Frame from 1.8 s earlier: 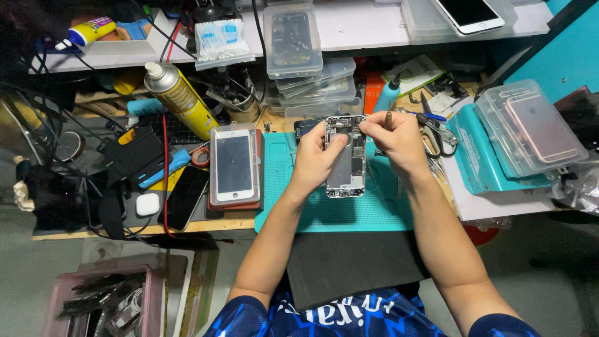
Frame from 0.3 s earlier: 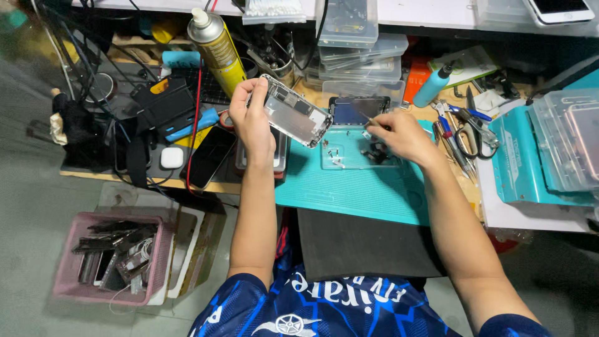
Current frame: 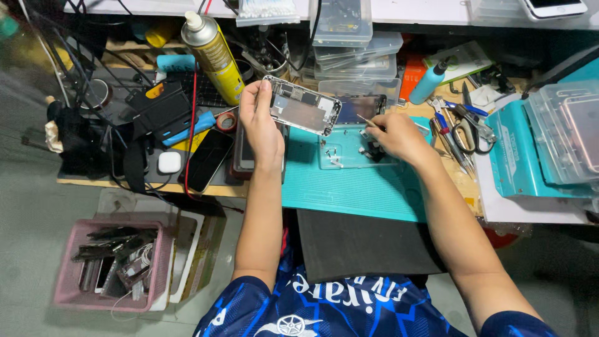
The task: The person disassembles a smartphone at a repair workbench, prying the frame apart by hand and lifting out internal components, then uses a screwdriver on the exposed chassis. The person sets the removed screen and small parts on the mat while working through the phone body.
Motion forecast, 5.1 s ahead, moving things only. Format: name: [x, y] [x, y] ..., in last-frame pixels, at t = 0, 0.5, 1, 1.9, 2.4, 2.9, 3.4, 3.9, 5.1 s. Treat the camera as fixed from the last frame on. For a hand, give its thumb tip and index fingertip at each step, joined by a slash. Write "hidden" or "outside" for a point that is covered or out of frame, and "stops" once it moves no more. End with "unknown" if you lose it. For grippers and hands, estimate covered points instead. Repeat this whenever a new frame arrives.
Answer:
opened silver smartphone chassis: [301, 107] [317, 103] [275, 91] [293, 99] [349, 132] [371, 141] [364, 128] [387, 110] [393, 80]
brass precision screwdriver: [372, 124] [392, 126] [328, 140] [349, 135] [429, 92] [423, 109] [393, 125] [436, 94] [390, 133]
left hand: [263, 86]/[268, 86] [275, 90]/[284, 87] [236, 98]/[236, 84] [258, 98]/[256, 85] [332, 105]/[334, 89] [360, 112]/[361, 95] [344, 107]/[348, 89] [348, 113]/[361, 100] [357, 112]/[373, 88]
right hand: [370, 130]/[371, 127] [384, 136]/[390, 131] [320, 149]/[319, 139] [343, 141]/[346, 135] [405, 98]/[407, 93] [395, 116]/[396, 105] [383, 121]/[382, 115] [421, 97]/[424, 101] [376, 126]/[372, 118]

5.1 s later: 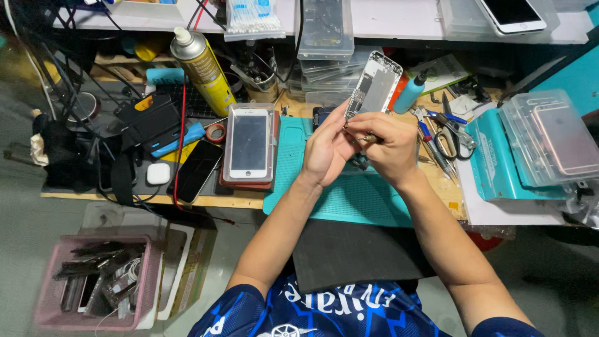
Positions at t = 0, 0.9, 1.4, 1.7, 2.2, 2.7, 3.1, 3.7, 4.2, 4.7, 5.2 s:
opened silver smartphone chassis: [373, 89] [363, 92] [369, 92] [374, 94] [377, 92] [365, 93] [306, 72] [313, 94] [308, 106] [299, 109] [295, 109]
brass precision screwdriver: [371, 139] [393, 118] [405, 108] [408, 111] [406, 116] [396, 117] [380, 139] [362, 144] [361, 143] [359, 142] [356, 139]
left hand: [340, 119]/[355, 97] [335, 123]/[347, 96] [334, 124]/[349, 96] [332, 126]/[350, 98] [337, 118]/[353, 112] [328, 112]/[341, 111] [277, 102]/[288, 91] [288, 110]/[293, 98] [283, 111]/[281, 100] [277, 110]/[278, 100] [272, 110]/[272, 99]
right hand: [357, 132]/[353, 125] [372, 116]/[371, 108] [381, 106]/[385, 111] [382, 108]/[387, 114] [383, 108]/[385, 117] [380, 114]/[376, 118] [370, 139]/[368, 130] [359, 147]/[359, 142] [350, 160]/[352, 154] [356, 148]/[353, 142] [350, 141]/[351, 135]

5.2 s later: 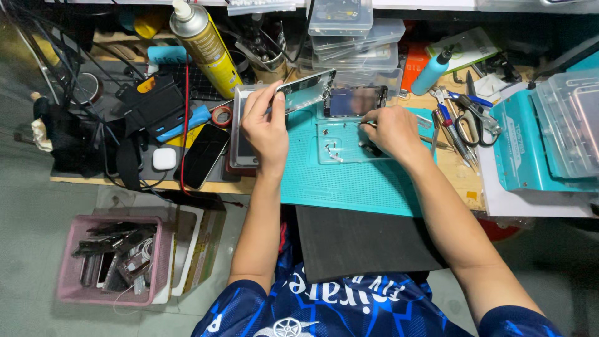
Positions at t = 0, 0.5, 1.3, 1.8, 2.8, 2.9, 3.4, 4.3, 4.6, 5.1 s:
opened silver smartphone chassis: [304, 93] [302, 91] [340, 102] [360, 119] [361, 135] stops
brass precision screwdriver: [371, 124] [369, 125] [407, 111] [406, 114] [396, 124] stops
left hand: [279, 94]/[280, 81] [279, 93]/[278, 81] [304, 98]/[308, 91] [339, 108]/[342, 94] [346, 117]/[339, 107] stops
right hand: [364, 127]/[365, 121] [362, 130]/[365, 124] [383, 115]/[384, 105] [393, 112]/[389, 101] [375, 120]/[369, 112] [375, 121]/[369, 112] [374, 125]/[368, 114] [374, 123]/[370, 113] stops

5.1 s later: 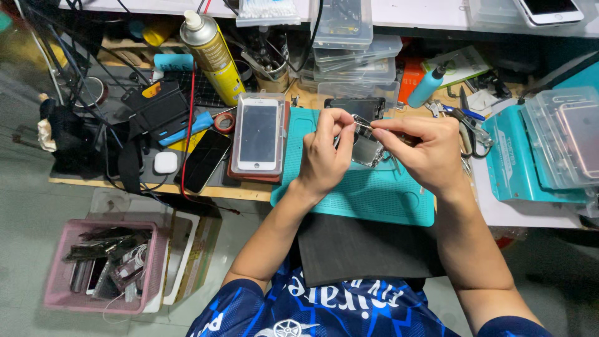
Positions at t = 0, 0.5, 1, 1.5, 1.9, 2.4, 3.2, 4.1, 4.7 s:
opened silver smartphone chassis: [362, 143] [362, 143] [363, 142] [363, 143] [360, 134] [360, 108] [403, 107] [345, 65] [344, 66]
brass precision screwdriver: [402, 137] [403, 137] [403, 135] [403, 136] [398, 125] hidden hidden [408, 131] [401, 134]
left hand: [350, 124]/[346, 118] [351, 124]/[346, 118] [351, 123]/[347, 115] [351, 124]/[344, 113] [336, 114]/[338, 97] [318, 106]/[324, 98] [367, 133]/[376, 129] [356, 110]/[366, 102] [355, 112]/[363, 107]
right hand: [378, 131]/[378, 121] [377, 131]/[376, 121] [378, 129]/[377, 119] [378, 130]/[377, 119] [384, 127]/[384, 116] [405, 109]/[404, 106] [438, 86]/[430, 88] [388, 127]/[389, 116] [382, 125]/[384, 118]

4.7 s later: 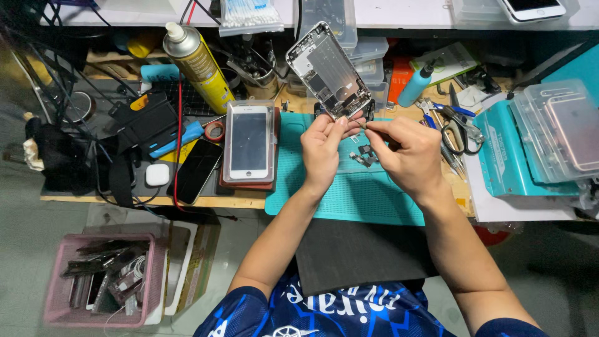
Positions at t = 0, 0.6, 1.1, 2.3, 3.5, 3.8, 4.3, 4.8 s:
opened silver smartphone chassis: [328, 73] [331, 74] [344, 80] [347, 78] [345, 70] [317, 122] [267, 140] [271, 128]
brass precision screwdriver: [388, 139] [387, 138] [380, 139] [382, 138] [423, 120] [409, 113] [360, 120] [356, 120]
left hand: [342, 118]/[351, 113] [343, 119]/[351, 113] [348, 124]/[354, 119] [350, 120]/[355, 124] [312, 103]/[312, 95] [294, 101]/[293, 94] [239, 106]/[239, 104] [239, 104]/[251, 99]
right hand: [369, 131]/[370, 124] [368, 130]/[368, 121] [367, 136]/[368, 126] [369, 136]/[373, 127] [425, 109]/[417, 95] [387, 117]/[383, 108] [347, 129]/[349, 125] [344, 126]/[346, 121]

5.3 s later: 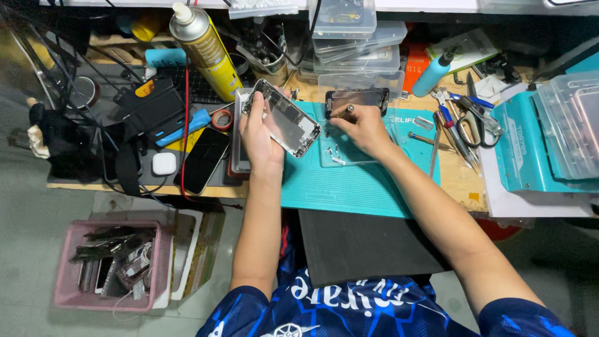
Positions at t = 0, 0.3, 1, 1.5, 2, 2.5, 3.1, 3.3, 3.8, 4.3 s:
opened silver smartphone chassis: [284, 119] [297, 129] [399, 156] [393, 154] [392, 153] [388, 152] [383, 151] [380, 153] [379, 156] [376, 160]
brass precision screwdriver: [343, 115] [371, 101] [483, 112] [476, 114] [476, 116] [472, 116] [475, 112] [471, 108] [443, 103] [450, 115]
left hand: [257, 95]/[262, 88] [280, 99]/[276, 87] [416, 130]/[416, 119] [407, 127]/[407, 121] [409, 127]/[409, 120] [405, 127]/[405, 120] [395, 121]/[389, 117] [393, 122]/[382, 95] [380, 112]/[383, 109] [380, 114]/[376, 112]
right hand: [332, 120]/[332, 115] [358, 106]/[357, 102] [471, 117]/[478, 105] [465, 120]/[474, 107] [461, 122]/[470, 110] [456, 122]/[466, 110] [460, 116]/[472, 105] [459, 110]/[469, 97] [441, 104]/[442, 97] [442, 118]/[451, 107]

